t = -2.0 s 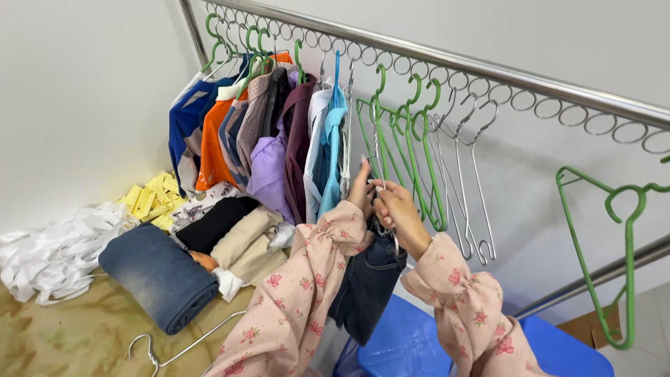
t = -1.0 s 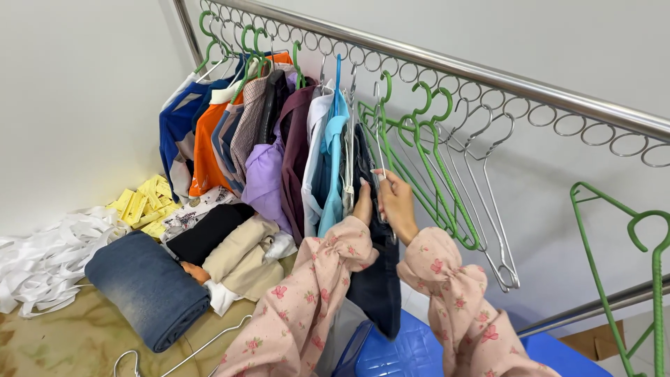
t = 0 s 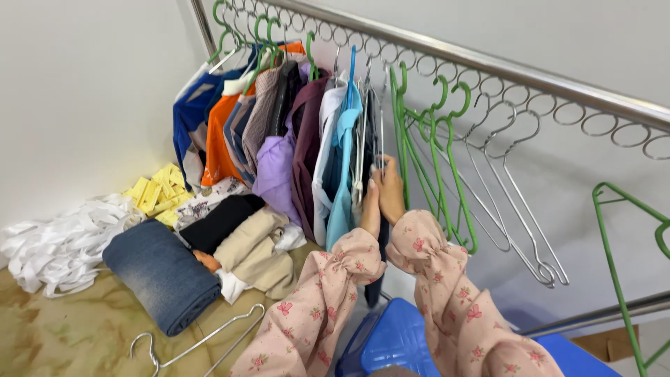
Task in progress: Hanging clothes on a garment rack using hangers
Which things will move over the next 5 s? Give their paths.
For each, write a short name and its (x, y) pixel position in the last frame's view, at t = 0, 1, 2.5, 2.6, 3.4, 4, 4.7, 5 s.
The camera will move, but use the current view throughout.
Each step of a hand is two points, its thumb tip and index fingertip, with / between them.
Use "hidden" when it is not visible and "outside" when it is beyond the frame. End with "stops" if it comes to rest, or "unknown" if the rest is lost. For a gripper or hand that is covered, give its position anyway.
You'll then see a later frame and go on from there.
dark navy jeans on a metal hanger: (381, 232) (354, 299) stops
silver wire hanger: (188, 354) (188, 354) (204, 372) outside (333, 321) (299, 299) (270, 280) (256, 290)
left hand: (377, 169)/(366, 175) (264, 285)/(278, 276) outside outside (282, 312)/(294, 313) (244, 319)/(242, 318) (183, 271)/(177, 290) (177, 276)/(173, 300)
right hand: (374, 170)/(378, 158) (337, 255)/(338, 240) (204, 359)/(206, 343) (195, 364)/(196, 357) (344, 291)/(349, 324) (313, 282)/(317, 309) (290, 271)/(288, 292) (274, 279)/(271, 297)

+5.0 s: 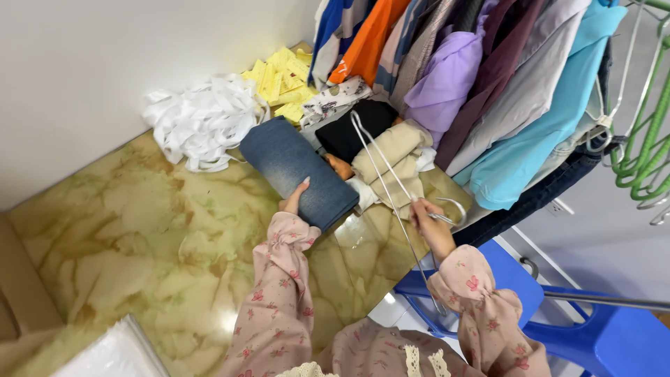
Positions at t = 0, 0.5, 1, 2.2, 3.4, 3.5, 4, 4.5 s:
silver wire hanger: (406, 207) (376, 253) (364, 305) (428, 308) (549, 365) (530, 351) (475, 331) (482, 315)
faded blue jeans: (298, 173) (314, 292) (326, 321) (362, 307) outside outside (441, 370) (446, 370)
left hand: (319, 175)/(298, 195) (334, 304)/(302, 307) (334, 329)/(310, 328) (371, 295)/(365, 288) (438, 343)/(420, 312) (433, 353)/(417, 320) (404, 335)/(405, 310) (418, 361)/(415, 326)
right hand: (414, 199)/(411, 215) (357, 269)/(372, 256) (330, 339)/(355, 305) (396, 334)/(416, 302) (492, 354)/(487, 357) (477, 335)/(479, 348) (445, 324)/(427, 311) (449, 296)/(433, 282)

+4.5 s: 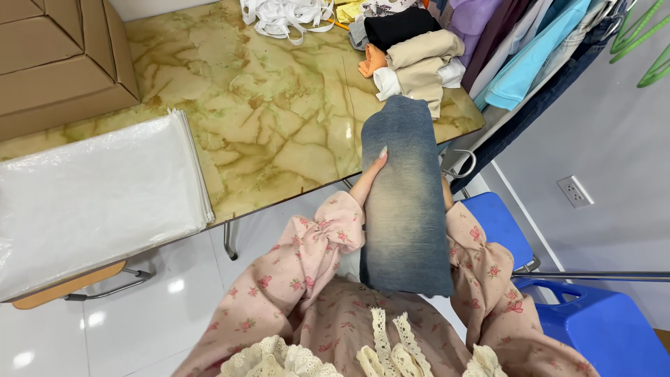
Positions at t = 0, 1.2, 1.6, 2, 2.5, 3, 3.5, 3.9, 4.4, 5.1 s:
silver wire hanger: (450, 171) (450, 174) (459, 195) (440, 176) (468, 193) (470, 181) (453, 184) (449, 169) (422, 179) (404, 181)
faded blue jeans: (404, 199) (403, 203) (412, 204) (396, 198) (419, 186) (412, 200) (394, 210) (378, 219) (377, 227) (360, 230)
left hand: (383, 158)/(392, 173) (376, 183)/(382, 177) (396, 174)/(388, 184) (399, 172)/(394, 181) (444, 242)/(434, 181) (421, 193)/(434, 180) (424, 187)/(432, 158) (399, 192)/(399, 169) (401, 205)/(395, 189) (377, 202)/(369, 187)
right hand: (428, 150)/(419, 149) (454, 166)/(446, 173) (455, 174)/(458, 171) (445, 175)/(440, 183) (447, 183)/(439, 192) (442, 181)/(435, 190) (439, 176)/(434, 183) (446, 164)/(429, 169) (425, 168)/(420, 188) (403, 161)/(401, 184)

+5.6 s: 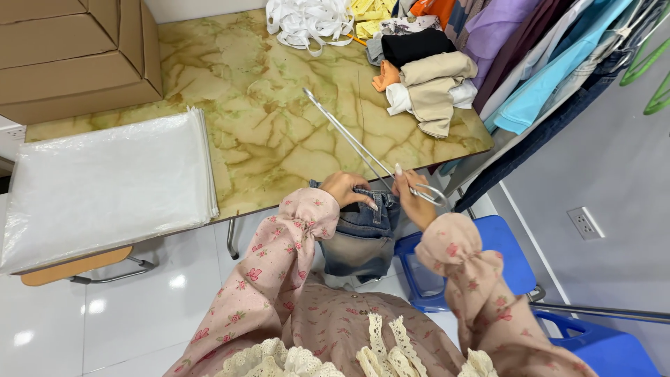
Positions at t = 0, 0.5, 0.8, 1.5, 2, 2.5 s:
silver wire hanger: (395, 182) (416, 200) (431, 192) (478, 177) (460, 205) (452, 206)
faded blue jeans: (358, 230) (382, 231) (403, 217) (405, 214) (373, 234) (373, 234)
left hand: (376, 205)/(370, 190) (390, 215)/(378, 187) (414, 207)/(383, 196) (346, 174)/(346, 170) (333, 157)/(335, 151) (328, 157)/(328, 150)
right hand: (397, 168)/(394, 194) (421, 183)/(414, 202) (443, 175)/(434, 198) (487, 178)/(484, 187) (469, 201)/(477, 222) (453, 203)/(457, 221)

